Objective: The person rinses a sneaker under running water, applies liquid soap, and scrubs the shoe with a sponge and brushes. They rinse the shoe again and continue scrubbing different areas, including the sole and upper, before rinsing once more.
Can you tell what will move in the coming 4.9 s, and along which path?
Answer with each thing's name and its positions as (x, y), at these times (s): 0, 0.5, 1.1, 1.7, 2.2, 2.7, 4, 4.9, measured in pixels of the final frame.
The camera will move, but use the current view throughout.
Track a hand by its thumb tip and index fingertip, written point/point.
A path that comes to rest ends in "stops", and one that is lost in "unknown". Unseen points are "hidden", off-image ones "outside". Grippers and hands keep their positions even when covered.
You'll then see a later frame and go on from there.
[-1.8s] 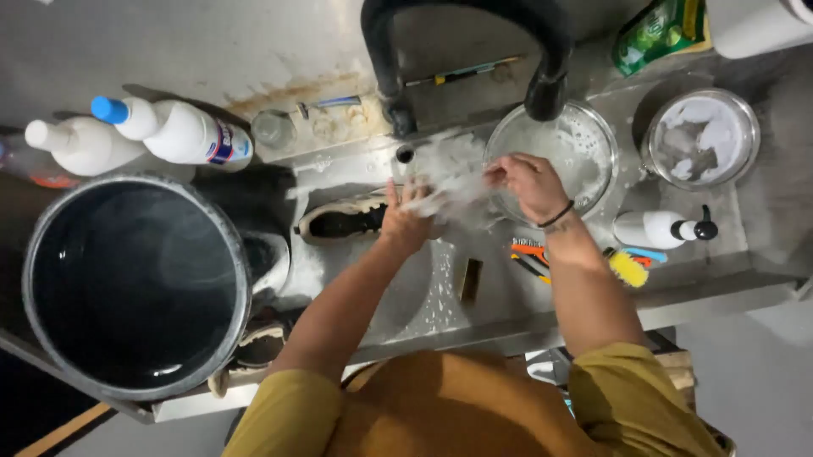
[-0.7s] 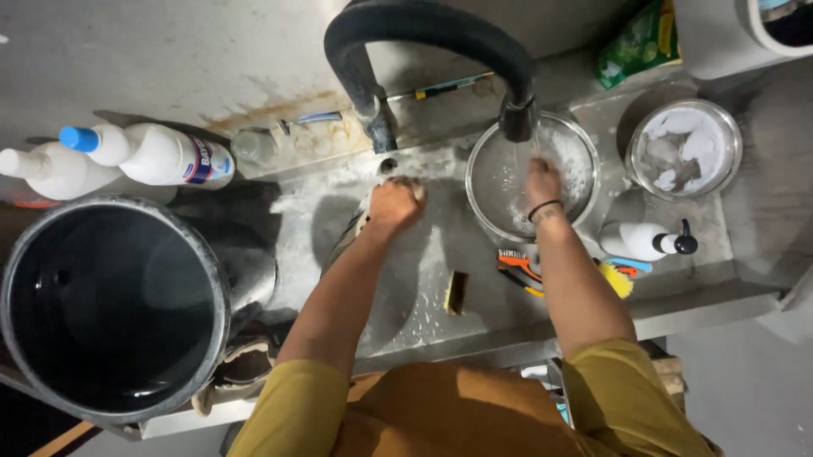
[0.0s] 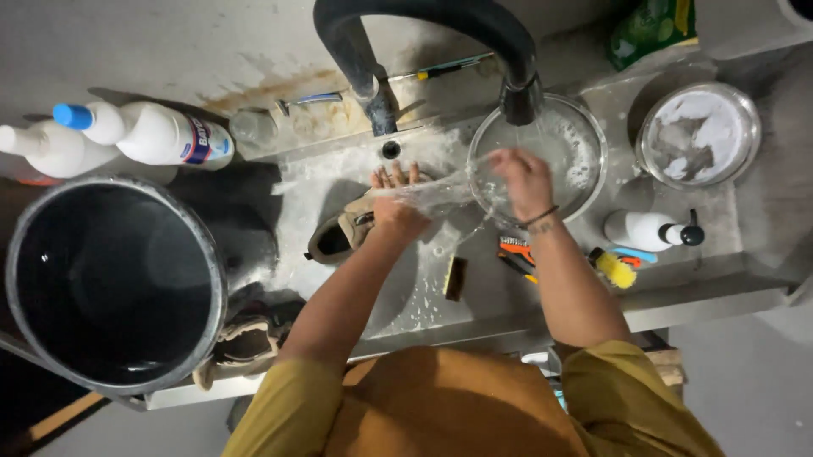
beige and black sneaker: (362, 221) (376, 200) (347, 225) (301, 234) (371, 207) (416, 171) (374, 218) (415, 229)
left hand: (426, 203)/(416, 166) (410, 213)/(376, 159) (327, 213)/(259, 210) (161, 240)/(175, 209) (324, 261)/(342, 251) (383, 268)/(353, 225) (387, 258)/(379, 214) (391, 303)/(366, 262)
right hand: (503, 152)/(492, 153) (480, 148)/(471, 149) (404, 185)/(405, 171) (405, 224)/(418, 172) (547, 228)/(574, 178) (583, 151)/(538, 141) (433, 303)/(484, 236) (564, 288)/(573, 220)

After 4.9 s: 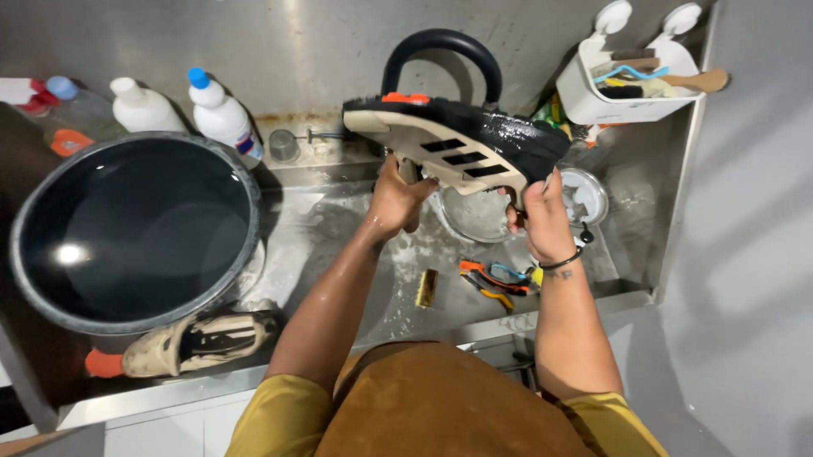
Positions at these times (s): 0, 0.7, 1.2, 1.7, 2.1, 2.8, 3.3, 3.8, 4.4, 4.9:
beige and black sneaker: (455, 146) (524, 123) (458, 124) (344, 135) (340, 132) (408, 155) (430, 150) (445, 155) stops
left hand: (444, 179)/(421, 166) (496, 158)/(465, 92) (431, 169)/(412, 89) (316, 179)/(289, 94) (328, 193)/(296, 126) (401, 177)/(411, 131) (427, 162)/(425, 133) (417, 166)/(403, 132) (433, 176)/(377, 137) (413, 166)/(358, 128)
right hand: (539, 182)/(536, 159) (586, 202)/(570, 182) (541, 198)/(520, 162) (386, 227)/(378, 179) (377, 201)/(362, 146) (421, 169)/(407, 105) (449, 182)/(472, 94) (461, 194)/(516, 120) (466, 201)/(532, 142) (460, 193)/(518, 135)

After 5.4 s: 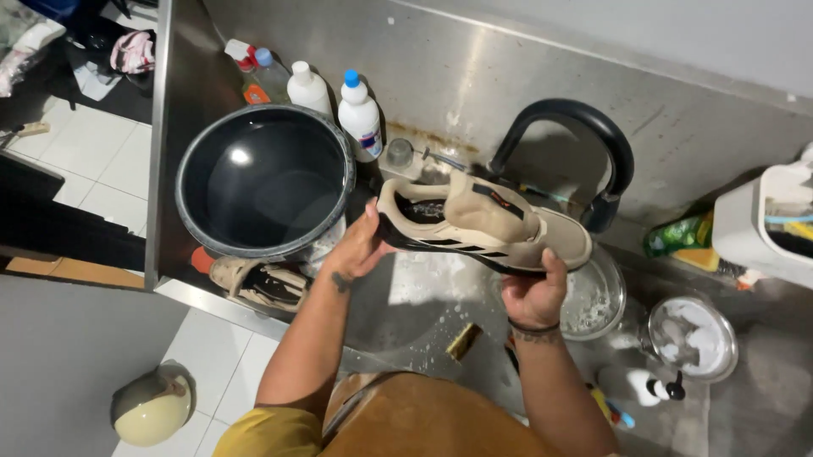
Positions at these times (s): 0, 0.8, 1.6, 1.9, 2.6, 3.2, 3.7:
beige and black sneaker: (480, 226) (424, 267) (459, 253) (463, 254) (424, 267) (396, 265) (392, 264)
white pump bottle with black top: (638, 385) (633, 379) (497, 332) (464, 328) (456, 307) (436, 293) (439, 292)
left hand: (374, 200)/(400, 186) (398, 265)/(386, 268) (455, 288)/(440, 243) (447, 292)/(442, 249) (411, 309)/(417, 286) (399, 302)/(376, 271) (377, 298)/(360, 287)
right hand: (554, 253)/(542, 231) (624, 377)/(685, 387) (517, 312)/(546, 283) (463, 292)/(476, 264) (461, 266)/(468, 239) (440, 251)/(445, 224) (442, 252)/(451, 230)

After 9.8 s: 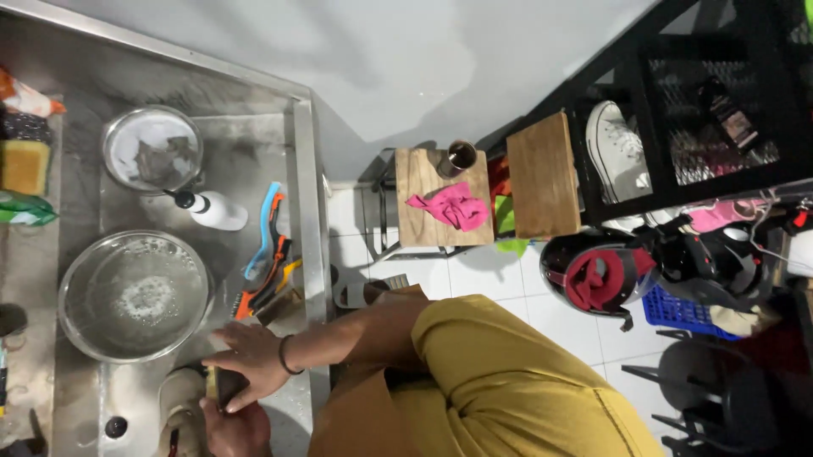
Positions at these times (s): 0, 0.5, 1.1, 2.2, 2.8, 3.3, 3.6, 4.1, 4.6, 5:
beige and black sneaker: (184, 416) (184, 416) (229, 320) (225, 321) (184, 358) (135, 397) (142, 376) (164, 347) (142, 357) (181, 346)
yellow-bristled scrub brush: (226, 386) (260, 221) (306, 280) (287, 314) (324, 255) (295, 275) (285, 309) (287, 299) (274, 275) (285, 286)
left hand: (247, 394)/(209, 393) (240, 361)/(244, 352) (306, 329)/(294, 315) (302, 315)/(309, 326) (284, 322)/(287, 321) (265, 329)/(272, 331) (269, 326)/(281, 337) (286, 332)/(282, 327) (268, 341)/(276, 353) (285, 335)/(287, 352)
right hand: (234, 414)/(202, 365) (257, 240)/(264, 227) (309, 274)/(304, 256) (290, 306)/(293, 289) (310, 272)/(325, 247) (273, 290)/(298, 262) (279, 305)/(290, 291) (288, 312)/(294, 282) (264, 293)/(271, 269) (274, 288)/(285, 253)

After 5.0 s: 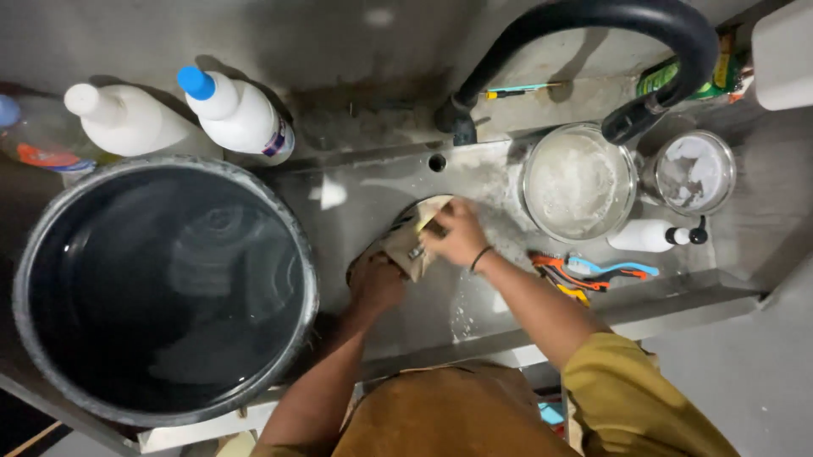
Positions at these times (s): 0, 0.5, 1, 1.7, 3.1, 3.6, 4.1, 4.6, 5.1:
yellow-bristled scrub brush: (432, 226) (467, 206) (460, 216) hidden (447, 200) (429, 215) (452, 236) (453, 206) (456, 181)
left hand: (403, 267)/(394, 283) (399, 273)/(391, 280) (400, 268)/(396, 277) (398, 277)/(394, 278) (427, 249)/(413, 215) (431, 253)/(418, 215) (425, 250)/(429, 220) (426, 250)/(427, 218) (426, 252)/(403, 204)
right hand: (424, 222)/(445, 196) (440, 224)/(443, 217) (428, 235)/(435, 230) (400, 231)/(413, 226) (444, 222)/(453, 196) (436, 202)/(440, 197) (453, 228)/(463, 219) (441, 224)/(454, 202) (434, 200)/(440, 192)

